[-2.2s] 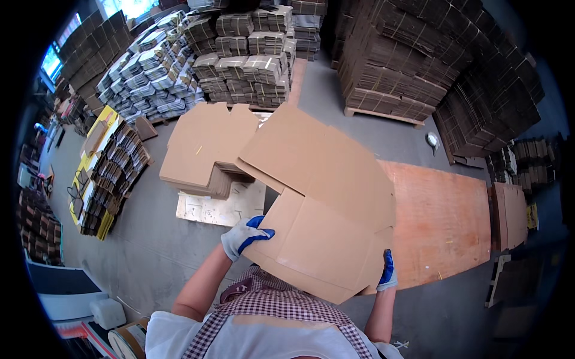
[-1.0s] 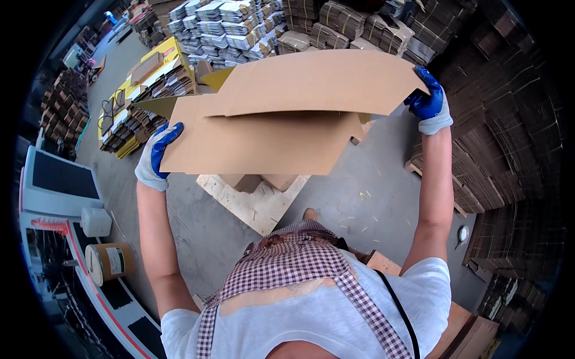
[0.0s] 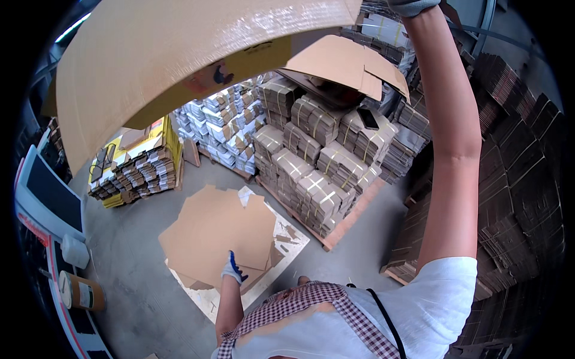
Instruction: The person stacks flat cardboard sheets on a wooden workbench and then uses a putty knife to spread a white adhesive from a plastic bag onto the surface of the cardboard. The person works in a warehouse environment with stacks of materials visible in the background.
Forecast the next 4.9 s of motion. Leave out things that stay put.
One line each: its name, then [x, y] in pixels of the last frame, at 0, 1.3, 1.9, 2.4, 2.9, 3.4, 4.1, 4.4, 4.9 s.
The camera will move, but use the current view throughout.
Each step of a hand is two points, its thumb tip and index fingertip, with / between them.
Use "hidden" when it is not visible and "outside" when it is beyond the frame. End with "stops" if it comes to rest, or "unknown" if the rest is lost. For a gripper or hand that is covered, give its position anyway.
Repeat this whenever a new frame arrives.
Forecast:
die-cut cardboard sheet with yellow printed underside: [193, 49] [311, 59] [306, 55] [306, 55] [306, 55] hidden hidden hidden hidden
die-cut cardboard sheet with yellow printed underside: [218, 233] [289, 159] [289, 159] [289, 159] [289, 159] [188, 248] [166, 244] [196, 259] [178, 254]
left hand: [227, 248]/[236, 261] [271, 68]/[272, 66] [312, 58]/[317, 73] [314, 77]/[325, 93] [257, 266]/[264, 269] [214, 298]/[220, 303] [218, 295]/[220, 292] [276, 275]/[278, 275] [234, 313]/[238, 313]
right hand: outside [367, 29]/[369, 21] [392, 69]/[391, 60] [389, 100]/[381, 99] [302, 200]/[299, 201] [273, 211]/[273, 212] [254, 236]/[253, 235] [254, 234]/[251, 231] [215, 193]/[214, 192]

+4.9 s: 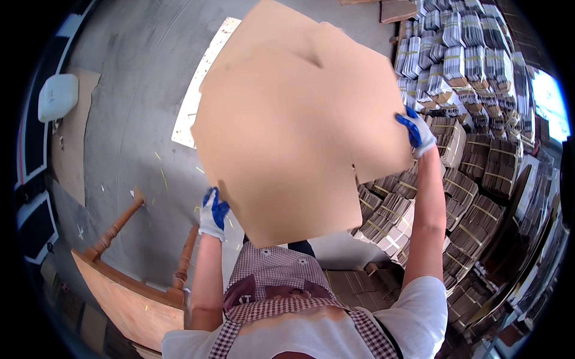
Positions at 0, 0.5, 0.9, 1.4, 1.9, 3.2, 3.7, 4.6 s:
die-cut cardboard sheet with yellow printed underside: [296, 144] [313, 113] [298, 123] [319, 124] hidden hidden hidden hidden
stack of brown die-cut cardboard sheets: [279, 31] [279, 31] [279, 31] [279, 31] [292, 121] [297, 122] [309, 120] [184, 233]
left hand: [210, 187]/[212, 182] [224, 132]/[221, 129] [234, 135]/[223, 129] [235, 132]/[223, 131] [246, 142]/[230, 136] [264, 151]/[246, 142] [282, 152]/[263, 147] [177, 356]/[147, 335]
right hand: [396, 114]/[393, 105] [326, 182]/[317, 174] [295, 207]/[291, 203] [341, 179]/[337, 183] [350, 182]/[342, 181] [371, 177]/[362, 177] [393, 166]/[383, 165] [266, 293]/[250, 282]

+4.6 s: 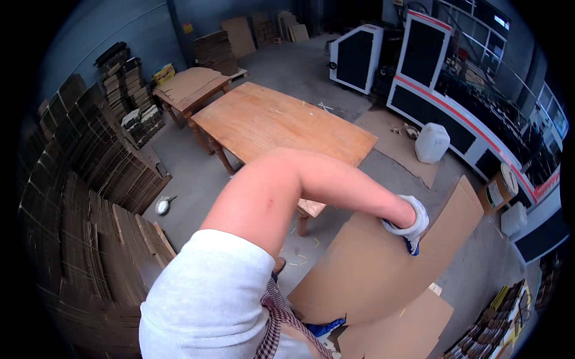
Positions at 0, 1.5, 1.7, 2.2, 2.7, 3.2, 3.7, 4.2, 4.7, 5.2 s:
stack of brown die-cut cardboard sheets: [386, 265] [326, 102] [320, 86] [306, 166] [307, 177] [309, 176] [310, 171] [325, 87] [314, 111] [318, 112]
left hand: [410, 254]/[407, 231] [273, 95]/[267, 79] [280, 88]/[268, 88] [300, 194]/[315, 195] [304, 204]/[317, 217] [260, 139]/[252, 149] [264, 137]/[257, 144] [237, 82]/[245, 86] [234, 95]/[240, 96] [240, 93]/[246, 95]
right hand: [345, 308]/[338, 295] [408, 129]/[406, 124] [413, 54]/[406, 55] [258, 90]/[264, 85] [379, 193]/[390, 204] [374, 199]/[369, 206] [365, 191]/[367, 195] [403, 132]/[408, 132] [390, 161]/[392, 160] [395, 168]/[395, 165]

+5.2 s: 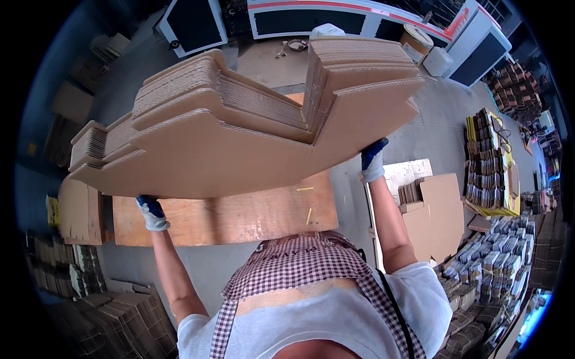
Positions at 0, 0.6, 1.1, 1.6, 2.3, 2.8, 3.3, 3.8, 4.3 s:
stack of brown die-cut cardboard sheets: [252, 135] [280, 167] [288, 175] [295, 156] [325, 150] [324, 152] [320, 152] [325, 150] [325, 152]
left hand: [139, 191]/[145, 183] [209, 159]/[205, 167] [251, 148]/[241, 134] [309, 170]/[311, 159] [366, 185]/[367, 164] [346, 190]/[356, 166] [358, 190]/[365, 167] [348, 190]/[358, 168] [355, 187]/[357, 167]
right hand: [379, 135]/[367, 124] [361, 145]/[361, 163] [362, 156]/[361, 173] [344, 165]/[356, 167] [363, 174]/[346, 170] [360, 180]/[346, 182] [360, 185]/[335, 188] [375, 186]/[347, 186] [354, 184]/[341, 181]

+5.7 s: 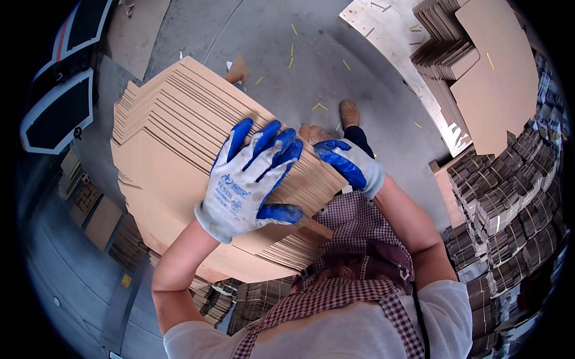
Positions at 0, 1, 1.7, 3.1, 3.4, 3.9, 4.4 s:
left hand: [303, 217]/[295, 147] [292, 228]/[294, 163] [306, 223]/[306, 155] [302, 227]/[300, 163] [297, 228]/[295, 167] [292, 230]/[291, 168] [299, 223]/[297, 160]
right hand: [321, 161]/[311, 158] [320, 160]/[311, 156] [323, 156]/[318, 156] [304, 167]/[303, 137] [304, 169]/[308, 137] [306, 171]/[309, 139] [312, 162]/[307, 134]

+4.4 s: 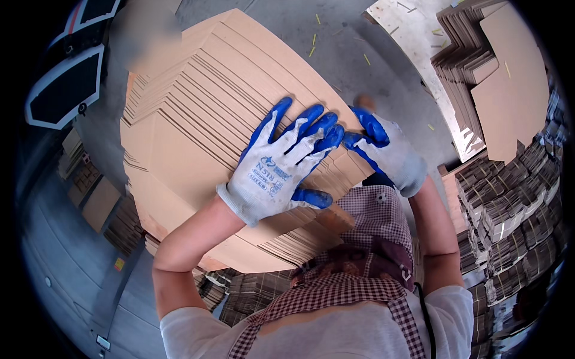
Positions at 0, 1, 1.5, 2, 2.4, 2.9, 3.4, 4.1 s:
stack of brown die-cut cardboard sheets: [234, 139] [239, 144] [234, 148] [235, 153] [239, 155] [230, 155] stops
left hand: [331, 204]/[334, 134] [307, 218]/[312, 150] [306, 220]/[311, 154] [298, 218]/[301, 161] [295, 222]/[296, 164] [306, 224]/[308, 165] [310, 224]/[315, 171] [298, 209]/[314, 193]
right hand: [348, 139]/[342, 112] [328, 165]/[353, 100] [329, 158]/[355, 94] [328, 159]/[356, 93] [322, 165]/[346, 99] [321, 167]/[343, 99] stops

